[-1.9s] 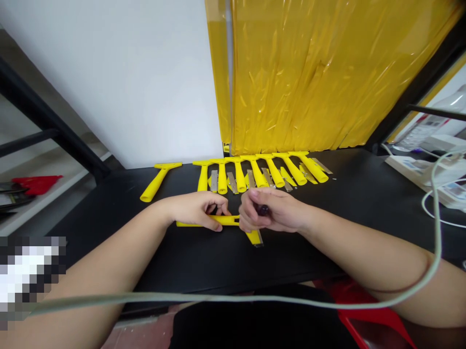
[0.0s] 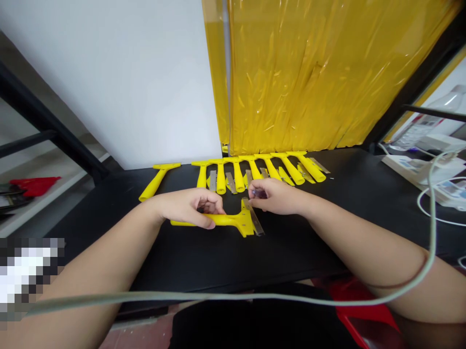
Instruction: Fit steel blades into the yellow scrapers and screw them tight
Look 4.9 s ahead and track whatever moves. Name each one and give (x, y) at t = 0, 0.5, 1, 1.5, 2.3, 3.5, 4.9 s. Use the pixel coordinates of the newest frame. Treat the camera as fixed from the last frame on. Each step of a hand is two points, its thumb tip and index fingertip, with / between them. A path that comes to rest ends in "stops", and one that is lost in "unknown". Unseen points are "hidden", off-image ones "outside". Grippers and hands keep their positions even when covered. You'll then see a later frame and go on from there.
yellow scraper: (221, 220) (221, 217) (222, 216) (221, 217) (220, 213) (219, 215) (295, 180)
left hand: (214, 229)/(218, 222) (217, 223)/(220, 223) (222, 219)/(228, 219) (223, 218)/(232, 215) (224, 209)/(235, 208) (225, 210)/(235, 210) (249, 247)/(256, 239)
right hand: (249, 205)/(253, 202) (243, 178)/(244, 207) (243, 179)/(241, 208) (242, 206)/(245, 205) (243, 216)/(242, 199) (243, 215)/(245, 202) (317, 174)/(312, 170)

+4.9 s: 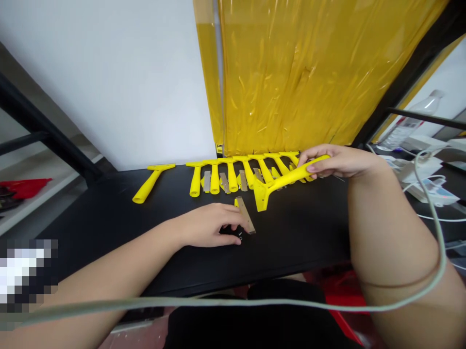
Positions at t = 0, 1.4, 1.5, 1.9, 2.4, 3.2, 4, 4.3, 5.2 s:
yellow scraper: (285, 179) (257, 200) (254, 201) (231, 210) (205, 212) (234, 195) (239, 191) (238, 189) (210, 168)
small red screwdriver: hidden (305, 186) (304, 187) (272, 192) (235, 198) (284, 191) (286, 188) (286, 189) (265, 181)
steel blade with yellow clamp plate: (245, 215) (230, 218) (226, 220) (200, 223) (177, 214) (177, 194) (189, 187) stops
left hand: (241, 245)/(248, 236) (223, 212)/(227, 207) (223, 216)/(226, 206) (204, 221)/(208, 205) (174, 224)/(181, 212) (177, 202)/(177, 199) (188, 188)/(188, 179) (185, 187)/(184, 186) (223, 179)/(226, 178)
right hand: (305, 173)/(301, 170) (276, 194)/(278, 193) (272, 196)/(273, 195) (248, 207)/(253, 204) (220, 216)/(226, 212) (254, 189)/(255, 187) (256, 185)/(259, 183) (257, 184)/(259, 182) (228, 197)/(232, 182)

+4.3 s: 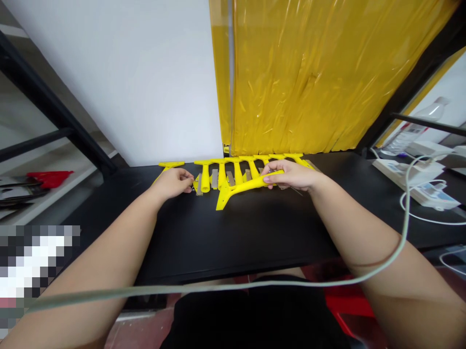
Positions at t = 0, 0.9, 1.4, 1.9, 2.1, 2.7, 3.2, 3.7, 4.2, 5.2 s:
yellow scraper: (245, 186) (221, 163) (177, 161) (177, 175) (184, 173) (188, 176) stops
small red screwdriver: (290, 187) (270, 179) (260, 175) (258, 179) (259, 179) (259, 180) (261, 181) (265, 178) (267, 176) (268, 176)
left hand: (194, 183)/(193, 182) (232, 176)/(234, 175) (180, 167)/(171, 170) (184, 182)/(175, 178) (189, 181)/(180, 175) (190, 174)/(188, 174) (190, 175)/(190, 174) (188, 176)/(188, 172) (189, 176)/(188, 171) (164, 182)/(154, 173)
right hand: (262, 182)/(265, 180) (236, 192)/(239, 179) (251, 182)/(252, 177) (249, 188)/(250, 183) (249, 188)/(251, 184) (250, 188)/(251, 185) (251, 189)/(252, 185) (254, 186)/(256, 183) (256, 185)/(258, 182) (258, 186)/(260, 182)

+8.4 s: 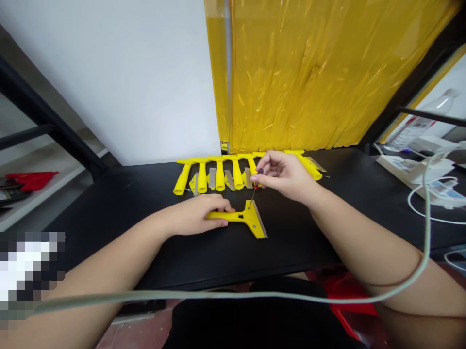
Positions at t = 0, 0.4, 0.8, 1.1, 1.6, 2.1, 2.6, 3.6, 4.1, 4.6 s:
right hand: (249, 183)/(260, 173) (249, 183)/(258, 174) (251, 181)/(260, 174) (252, 180)/(251, 175) (252, 175)/(244, 178) (257, 176)/(253, 178) (252, 170)/(255, 177) (253, 164)/(256, 172) stops

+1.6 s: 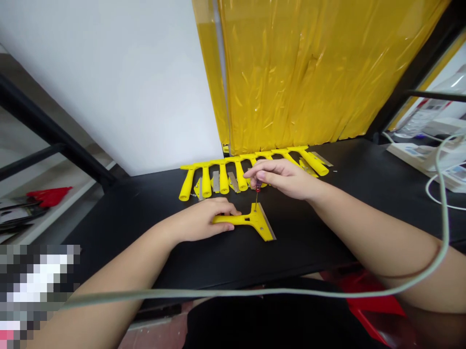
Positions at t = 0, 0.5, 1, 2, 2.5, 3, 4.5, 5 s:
small red screwdriver: (258, 188) (257, 189) (258, 190) (258, 190) (257, 191) (257, 187) (263, 205) (262, 205)
left hand: (234, 228)/(240, 220) (235, 228)/(240, 221) (234, 228)/(240, 220) (234, 228)/(239, 220) (234, 227)/(235, 221) (233, 226)/(233, 220) stops
right hand: (255, 177)/(246, 180) (259, 178)/(256, 180) (254, 172)/(258, 178) (255, 166)/(258, 173) (254, 167)/(260, 173) (255, 164)/(257, 171) (262, 183)/(268, 189) (261, 215)/(264, 203)

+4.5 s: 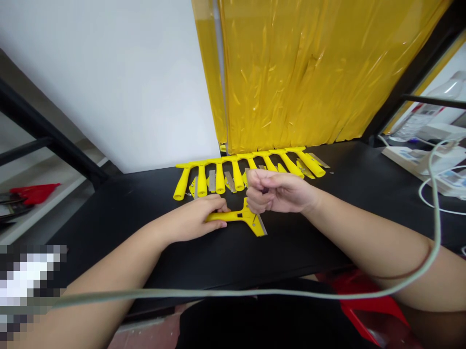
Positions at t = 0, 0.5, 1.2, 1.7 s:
right hand: (259, 183)/(265, 190) (258, 216)/(261, 204) (250, 190)/(253, 196) (251, 186)/(254, 194)

